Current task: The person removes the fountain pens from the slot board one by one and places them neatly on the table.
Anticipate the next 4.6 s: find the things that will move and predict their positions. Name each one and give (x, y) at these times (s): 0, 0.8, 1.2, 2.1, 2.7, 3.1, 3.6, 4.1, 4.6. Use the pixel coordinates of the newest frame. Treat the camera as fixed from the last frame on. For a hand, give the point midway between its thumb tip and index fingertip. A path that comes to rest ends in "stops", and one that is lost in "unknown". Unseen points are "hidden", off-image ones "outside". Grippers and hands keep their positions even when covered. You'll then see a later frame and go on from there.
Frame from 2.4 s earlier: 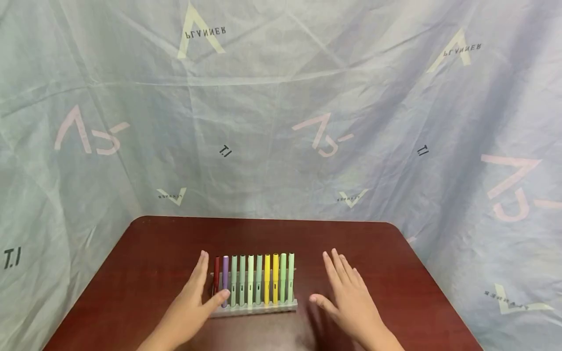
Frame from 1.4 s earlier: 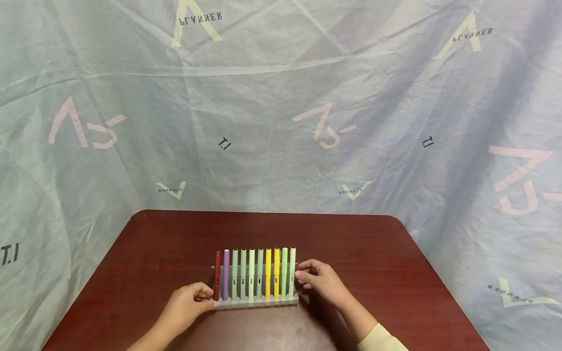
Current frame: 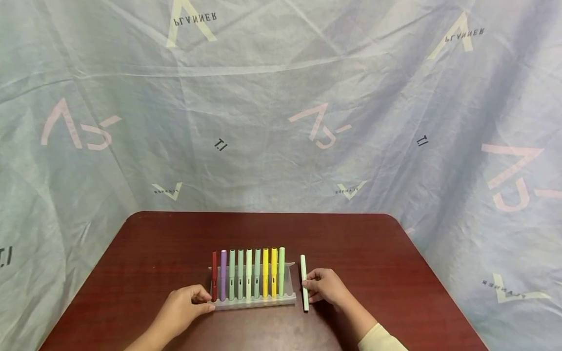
light green fountain pen: (281, 272) (281, 272) (281, 272) (281, 272) (303, 258) (309, 276) (309, 284) stops
right hand: (306, 283) (306, 284) (308, 276) (283, 278) (305, 260) (310, 276) (310, 285) (310, 284) (305, 272)

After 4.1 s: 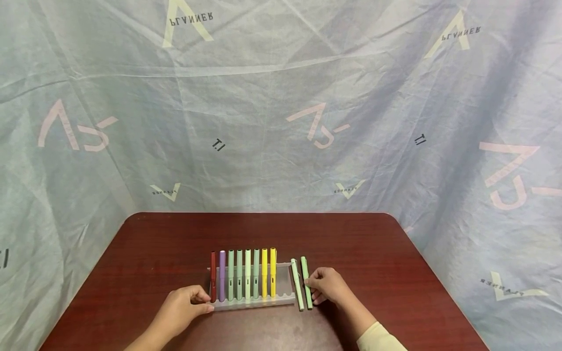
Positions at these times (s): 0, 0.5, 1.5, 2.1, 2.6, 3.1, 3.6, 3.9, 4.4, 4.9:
yellow fountain pen: (273, 272) (273, 272) (273, 274) (277, 271) (292, 276) (308, 272) (315, 282) (313, 283) (312, 283) (308, 283)
right hand: (309, 284) (304, 272) (274, 280) (277, 273) (291, 276) (308, 273) (316, 281) (316, 284) (316, 283) (302, 269)

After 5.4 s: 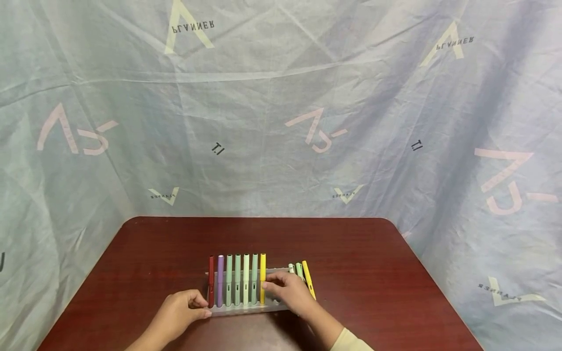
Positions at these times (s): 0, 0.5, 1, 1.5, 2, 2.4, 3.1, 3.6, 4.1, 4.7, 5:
yellow fountain pen: (263, 279) (264, 277) (269, 282) (278, 284) (288, 282) (303, 277) (314, 287) stops
right hand: (266, 283) (264, 280) (269, 282) (278, 284) (288, 284) (304, 277) (317, 287) (317, 287) (306, 275) (268, 282) (255, 284)

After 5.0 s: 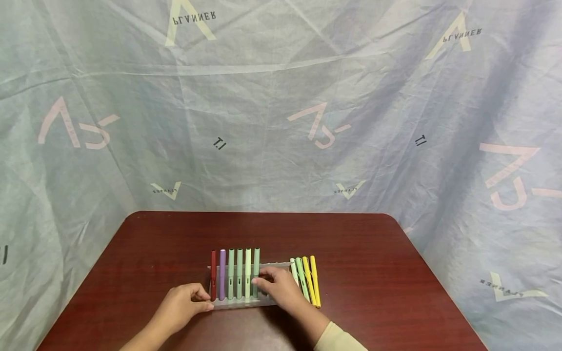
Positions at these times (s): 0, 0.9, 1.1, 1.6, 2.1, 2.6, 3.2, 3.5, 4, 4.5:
grey-green fountain pen: (256, 273) (264, 278) (270, 278) (287, 276) (303, 278) (323, 274) (327, 280) (323, 281) (323, 281) (323, 277)
right hand: (257, 278) (266, 281) (270, 280) (287, 278) (302, 279) (321, 273) (326, 277) (325, 281) (324, 281) (320, 269)

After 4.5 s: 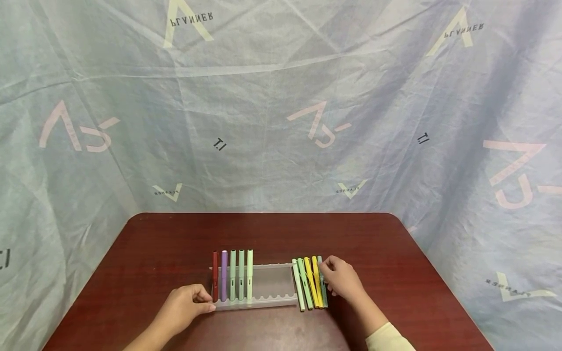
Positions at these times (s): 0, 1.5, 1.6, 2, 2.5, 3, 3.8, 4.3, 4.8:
cream-green fountain pen: (249, 274) (255, 267) (256, 270) (258, 276) (270, 275) (282, 275) (296, 274) (306, 273) (327, 269)
right hand: (322, 269) (254, 274) (255, 275) (258, 281) (269, 279) (282, 278) (295, 278) (307, 275) (327, 269)

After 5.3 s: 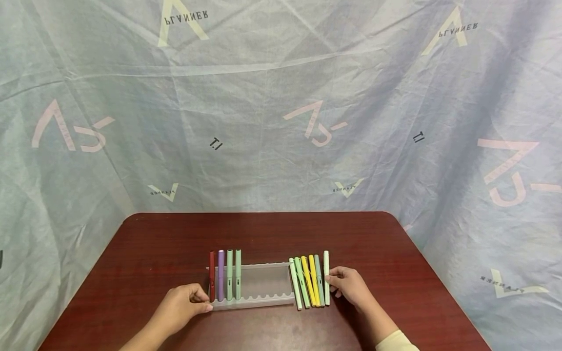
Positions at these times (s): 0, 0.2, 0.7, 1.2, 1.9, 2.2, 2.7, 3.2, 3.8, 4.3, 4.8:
right hand: (328, 277) (327, 278) (328, 279) (327, 277) (320, 260) (300, 261) (273, 275) (254, 280) (240, 282) (240, 284) (241, 279)

